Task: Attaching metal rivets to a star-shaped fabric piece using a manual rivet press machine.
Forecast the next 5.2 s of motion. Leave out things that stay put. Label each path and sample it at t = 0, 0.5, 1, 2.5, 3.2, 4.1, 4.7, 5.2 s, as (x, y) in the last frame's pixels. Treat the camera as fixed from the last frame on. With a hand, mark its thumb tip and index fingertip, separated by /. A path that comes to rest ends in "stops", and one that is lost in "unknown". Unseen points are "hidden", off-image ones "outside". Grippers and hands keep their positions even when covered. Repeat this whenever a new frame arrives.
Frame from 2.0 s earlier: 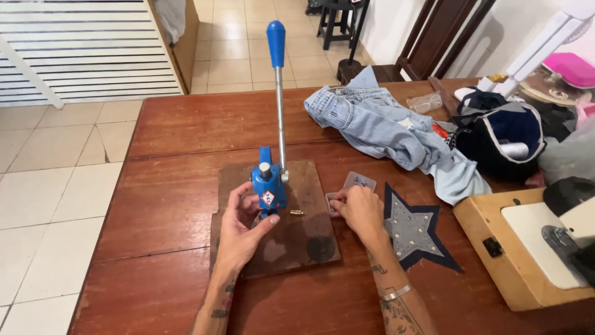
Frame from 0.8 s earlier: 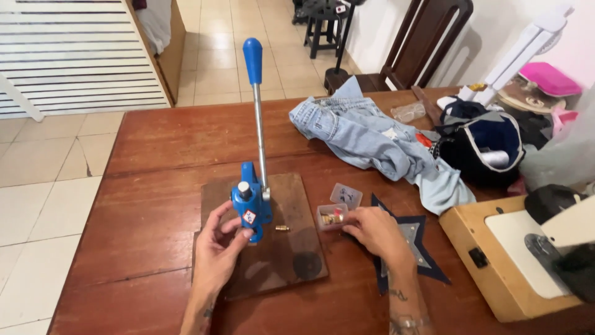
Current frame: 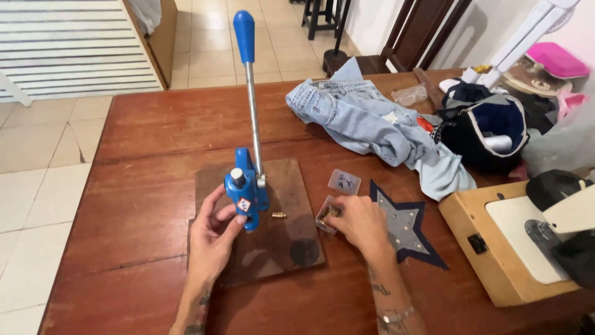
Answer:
left hand: (243, 217)/(226, 186) (253, 223)/(230, 189) (250, 222)/(226, 188) (253, 223)/(231, 190) (253, 223)/(230, 189) (249, 222)/(226, 189) (248, 221)/(227, 188) (263, 221)/(239, 187)
right hand: (329, 219)/(333, 211) (347, 205)/(350, 208) (352, 203)/(350, 201) (305, 220)/(310, 220) (344, 213)/(347, 207) (326, 208)/(329, 208) (328, 201)/(326, 195) (336, 213)/(325, 209)

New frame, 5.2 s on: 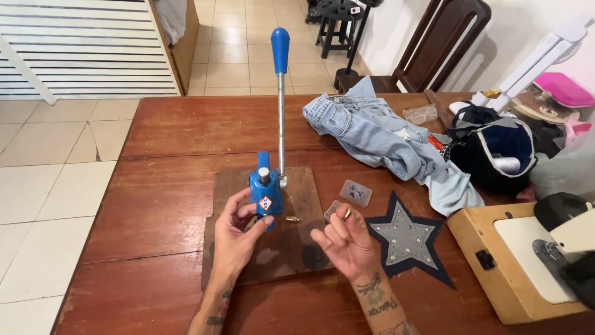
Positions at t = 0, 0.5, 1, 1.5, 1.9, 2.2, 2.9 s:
small brass press die: (347, 214) (302, 230) stops
left hand: (277, 221)/(256, 187) (274, 218)/(246, 182) (249, 212)/(247, 182) (268, 219)/(218, 175) (273, 223)/(209, 173) (220, 203)/(190, 184) (286, 227)/(245, 180)
right hand: (348, 217)/(338, 212) (302, 235)/(302, 226) (321, 207)/(321, 197) (332, 198)/(317, 201) (331, 199)/(312, 204) (333, 198)/(311, 205) (319, 204)/(298, 213)

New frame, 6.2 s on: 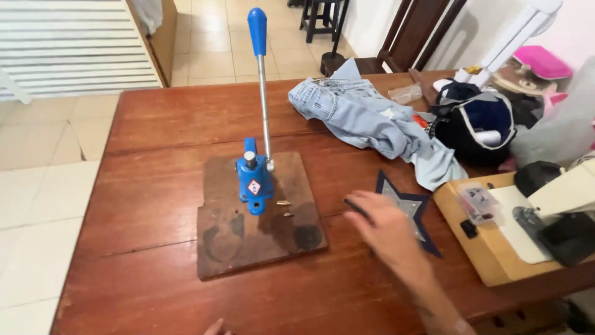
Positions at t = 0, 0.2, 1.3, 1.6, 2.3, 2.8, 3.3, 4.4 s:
cylindrical brass press die: (284, 203) (284, 203) (284, 203) (282, 200) (261, 201) (264, 197) hidden hidden
right hand: (350, 212)/(351, 196) (291, 210)/(290, 196) (288, 205)/(287, 186) (288, 205)/(286, 199) (257, 210)/(265, 190) (265, 200)/(265, 189) (252, 204)/(264, 193) (249, 205)/(266, 193)

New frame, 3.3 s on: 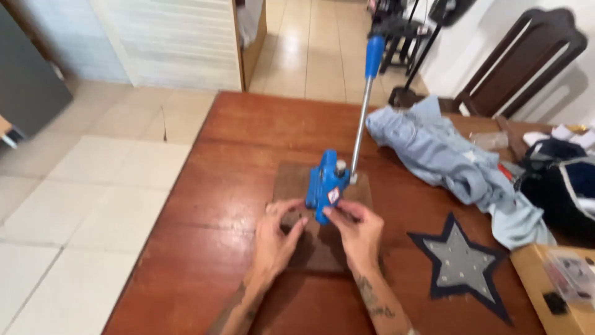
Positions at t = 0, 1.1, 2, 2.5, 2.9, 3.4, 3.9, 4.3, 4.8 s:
left hand: (305, 220)/(302, 200) (311, 220)/(306, 190) (299, 214)/(300, 191) (284, 210)/(290, 193) (274, 206)/(284, 197) (265, 206)/(279, 195) stops
right hand: (325, 209)/(337, 202) (326, 209)/(344, 202) (319, 215)/(344, 205) (328, 210)/(341, 201) (324, 210)/(338, 196) (330, 209)/(344, 189) (336, 209)/(356, 186) (317, 212)/(357, 195) (348, 210)/(360, 196)

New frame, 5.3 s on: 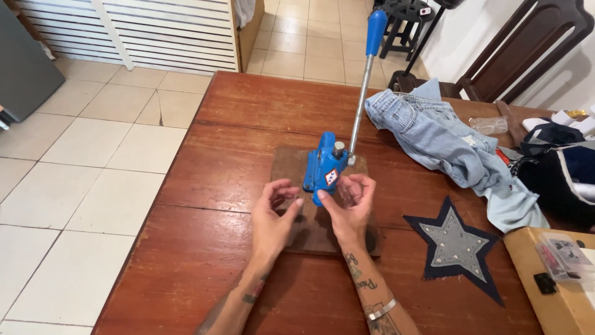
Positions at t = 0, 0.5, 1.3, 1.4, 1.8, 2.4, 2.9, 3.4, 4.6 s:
left hand: (304, 203)/(291, 183) (321, 197)/(319, 188) (304, 199)/(300, 192) (306, 200)/(299, 194) (289, 202)/(288, 190) (301, 202)/(306, 196) (304, 204)/(307, 197) (304, 204)/(307, 199) (293, 193)/(294, 186)
right hand: (315, 193)/(350, 177) (358, 179)/(366, 167) (350, 182)/(354, 174) (332, 192)/(341, 178) (314, 194)/(337, 175) (322, 191)/(340, 176) (318, 195)/(351, 173) (321, 191)/(348, 175) (336, 192)/(347, 170)

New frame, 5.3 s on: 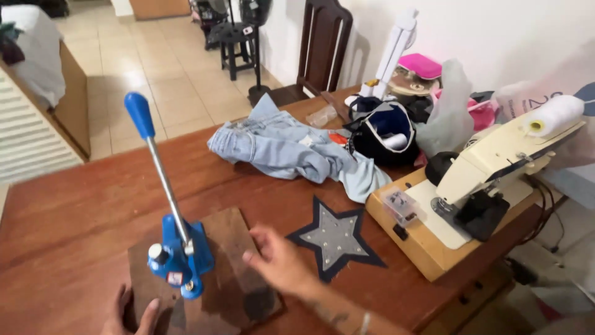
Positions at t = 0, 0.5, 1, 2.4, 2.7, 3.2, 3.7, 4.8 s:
translucent white plastic bag: (446, 121) (446, 137) (376, 57) (210, 159) (160, 161) (155, 187) (164, 187) (152, 191)
small packet of silver rivets: hidden hidden hidden hidden hidden (192, 177) (192, 177) (169, 151)
right hand: (245, 256)/(250, 233) (437, 116)/(453, 114) outside (239, 190)/(244, 191) (193, 169)/(195, 170) (215, 169)/(204, 170) (205, 175)/(180, 163) (163, 153)/(161, 144)

